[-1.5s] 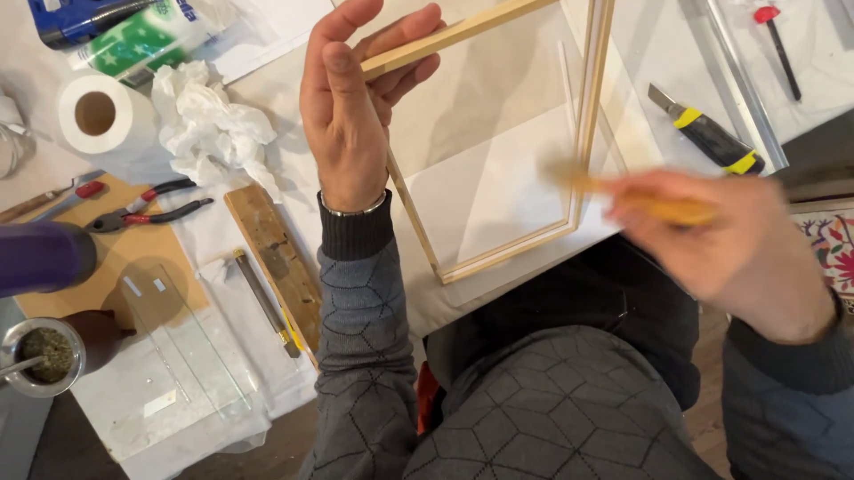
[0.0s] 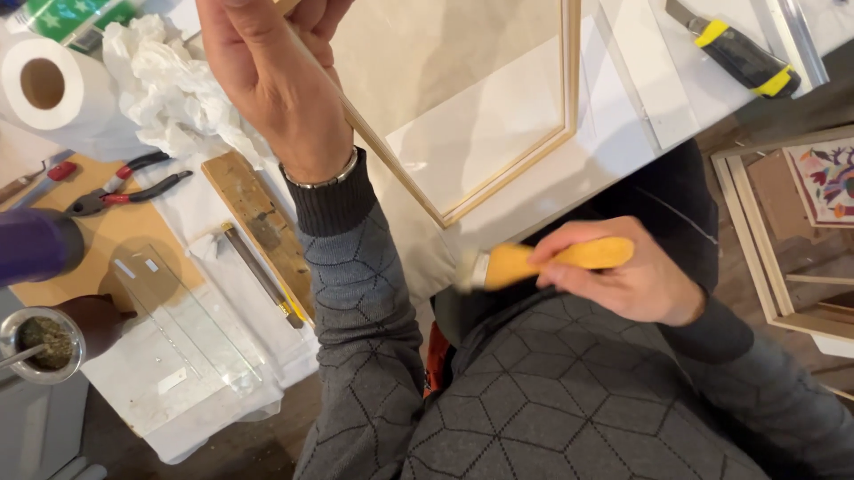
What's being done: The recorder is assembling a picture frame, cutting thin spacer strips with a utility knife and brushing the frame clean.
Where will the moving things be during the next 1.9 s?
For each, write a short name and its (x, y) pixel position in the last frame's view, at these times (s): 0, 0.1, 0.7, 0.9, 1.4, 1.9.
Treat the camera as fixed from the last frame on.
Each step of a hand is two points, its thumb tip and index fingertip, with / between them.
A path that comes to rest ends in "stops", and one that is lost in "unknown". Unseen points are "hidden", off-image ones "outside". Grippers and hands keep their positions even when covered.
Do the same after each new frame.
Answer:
wooden picture frame with glass: (443, 69) (446, 71) (449, 75) (443, 78) (443, 74) (430, 32)
yellow-handled paintbrush: (536, 260) (566, 229) (604, 214) (549, 261) (658, 165) (575, 186)
left hand: (238, 2)/outside outside outside/(277, 6) outside/(278, 9) outside/(295, 29) outside
right hand: (561, 260)/(546, 249) (567, 249)/(556, 237) (587, 240)/(577, 218) (569, 276)/(552, 258) (609, 205)/(599, 193) (559, 192)/(550, 186)

